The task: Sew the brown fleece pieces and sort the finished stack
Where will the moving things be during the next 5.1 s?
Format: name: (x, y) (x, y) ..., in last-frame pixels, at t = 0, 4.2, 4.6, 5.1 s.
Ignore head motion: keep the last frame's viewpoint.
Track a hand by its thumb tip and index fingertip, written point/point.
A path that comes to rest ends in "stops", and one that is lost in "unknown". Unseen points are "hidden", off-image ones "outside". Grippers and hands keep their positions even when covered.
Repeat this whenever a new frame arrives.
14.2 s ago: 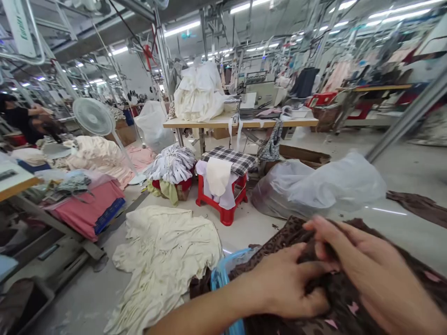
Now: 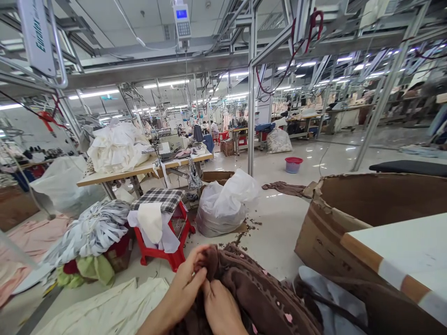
stack of brown leopard-print fleece pieces: (251, 293) (245, 312) (283, 300) hidden

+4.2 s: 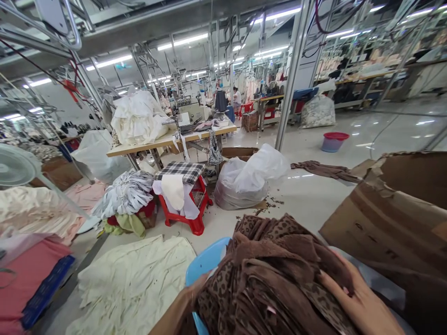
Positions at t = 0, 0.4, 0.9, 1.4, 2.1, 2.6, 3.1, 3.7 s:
stack of brown leopard-print fleece pieces: (276, 279) (328, 278) hidden hidden hidden hidden hidden hidden

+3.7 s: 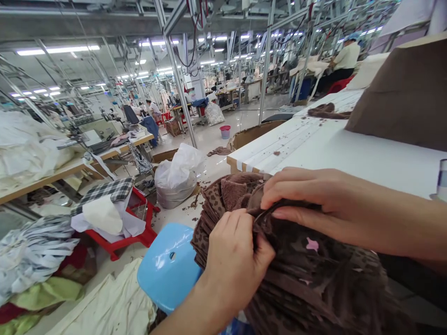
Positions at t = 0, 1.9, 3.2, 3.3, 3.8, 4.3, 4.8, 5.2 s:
stack of brown leopard-print fleece pieces: (297, 251) (281, 241) (296, 255) (298, 257) (305, 265) (309, 265) (320, 272) (329, 270)
left hand: (253, 231)/(260, 230) (255, 234)/(276, 235) (273, 261)/(293, 267) (288, 282)/(296, 265) (291, 270)/(290, 262) (269, 252)/(301, 242) (296, 278)/(312, 255) (287, 239)/(291, 244)
right hand: (278, 208)/(271, 216) (300, 245)/(297, 264) (343, 293)/(311, 293) (341, 291)/(313, 294) (334, 269)/(300, 257) unknown

